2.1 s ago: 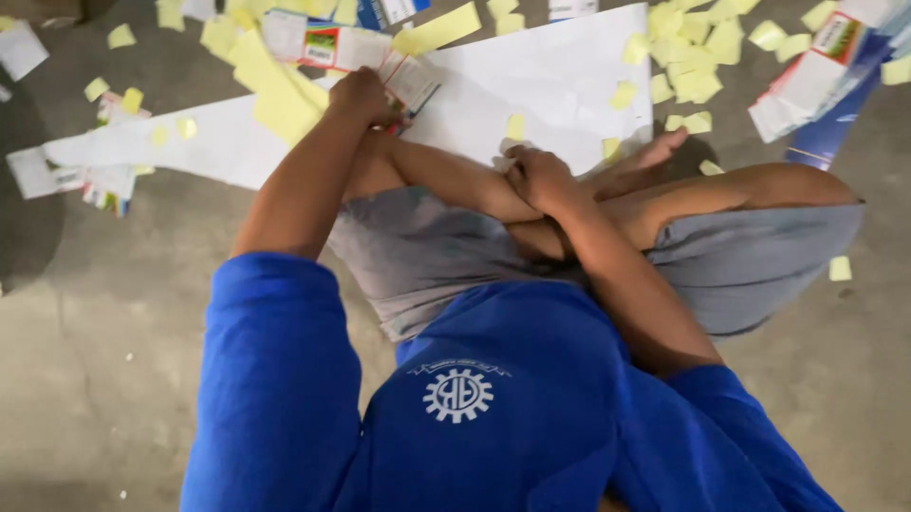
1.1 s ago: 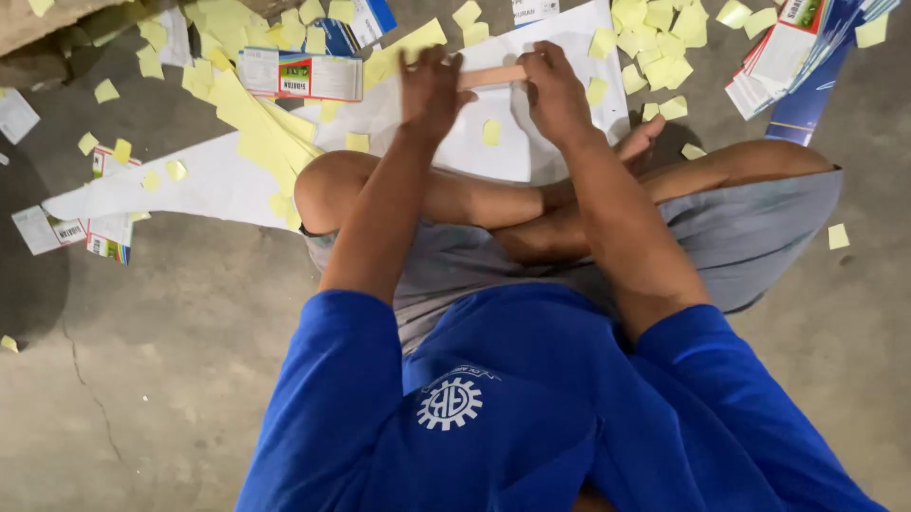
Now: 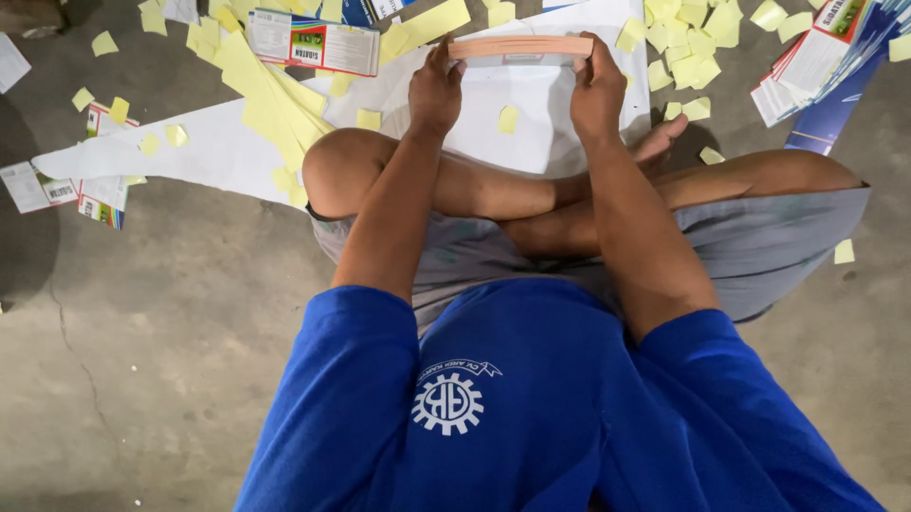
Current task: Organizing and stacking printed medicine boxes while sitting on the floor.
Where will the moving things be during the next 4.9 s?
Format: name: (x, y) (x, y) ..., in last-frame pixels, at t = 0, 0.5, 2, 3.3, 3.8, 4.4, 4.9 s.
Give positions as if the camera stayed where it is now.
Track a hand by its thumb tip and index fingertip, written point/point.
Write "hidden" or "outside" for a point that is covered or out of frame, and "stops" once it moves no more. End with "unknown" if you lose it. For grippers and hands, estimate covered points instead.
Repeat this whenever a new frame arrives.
stack of red-and-white printed medicine box flats: (520, 47) (519, 43) (491, 54) (562, 56) (538, 64) (537, 79) (531, 83)
left hand: (462, 63)/(445, 33) (446, 61)/(438, 29) (407, 40)/(431, 30) (457, 51)/(459, 7) (446, 55)/(458, 23) (439, 63)/(459, 29) (443, 62)/(460, 31)
right hand: (579, 60)/(584, 31) (587, 58)/(597, 21) (564, 59)/(563, 53) (746, 105)/(674, 105) (708, 86)/(665, 73) (696, 130)/(643, 107) (679, 144)/(629, 112)

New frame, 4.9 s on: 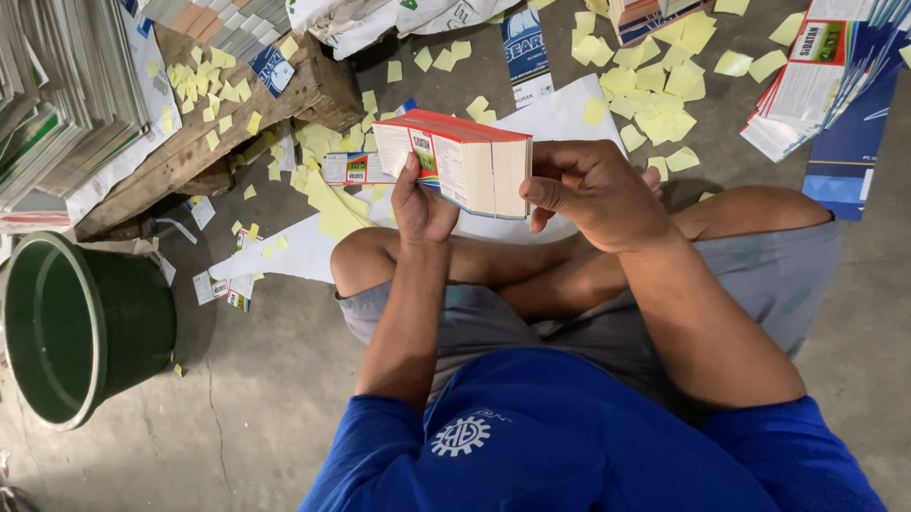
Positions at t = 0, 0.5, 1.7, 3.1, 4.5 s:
right hand: (529, 187)/(503, 168) (526, 187)/(502, 169) (535, 164)/(511, 138) (520, 174)/(508, 139) (516, 172)/(511, 132)

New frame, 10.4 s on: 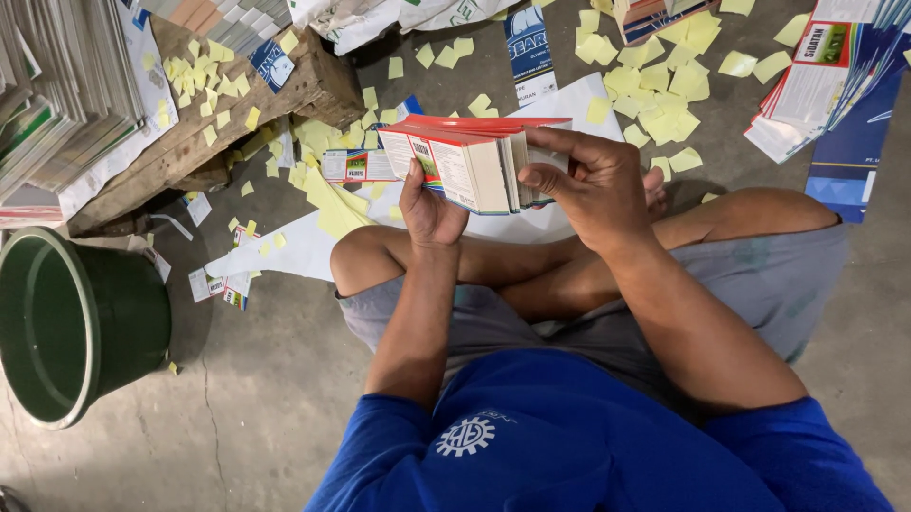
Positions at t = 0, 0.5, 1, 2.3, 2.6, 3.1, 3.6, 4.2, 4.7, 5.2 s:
right hand: (524, 175)/(526, 134) (524, 174)/(528, 133) (530, 172)/(528, 131) (526, 175)/(529, 128) (531, 170)/(527, 127) (521, 186)/(526, 134) (522, 185)/(526, 136) (523, 178)/(525, 139) (516, 193)/(519, 145) (517, 191)/(521, 145)

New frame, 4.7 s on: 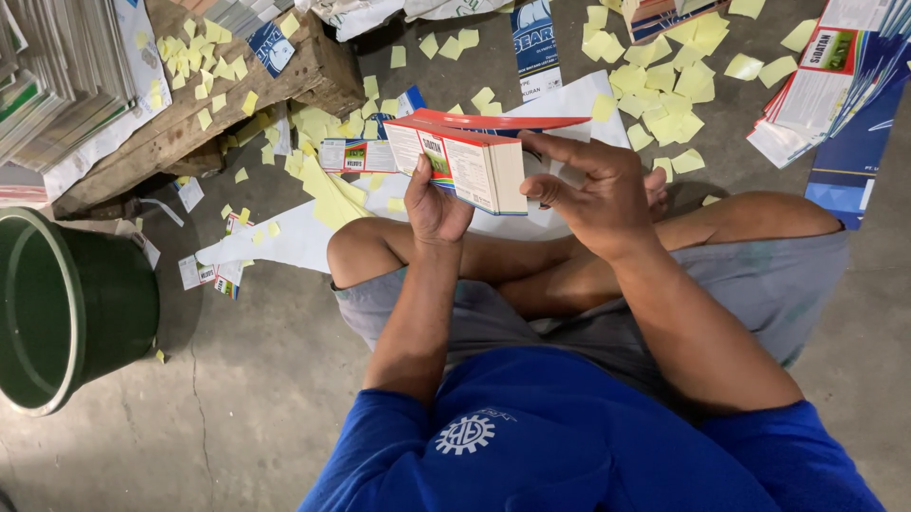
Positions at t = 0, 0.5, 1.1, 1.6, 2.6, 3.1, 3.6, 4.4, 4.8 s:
right hand: (523, 187)/(527, 138) (524, 186)/(529, 138) (527, 179)/(532, 136) (526, 182)/(531, 136) (533, 172)/(537, 125) (524, 181)/(533, 131) stops

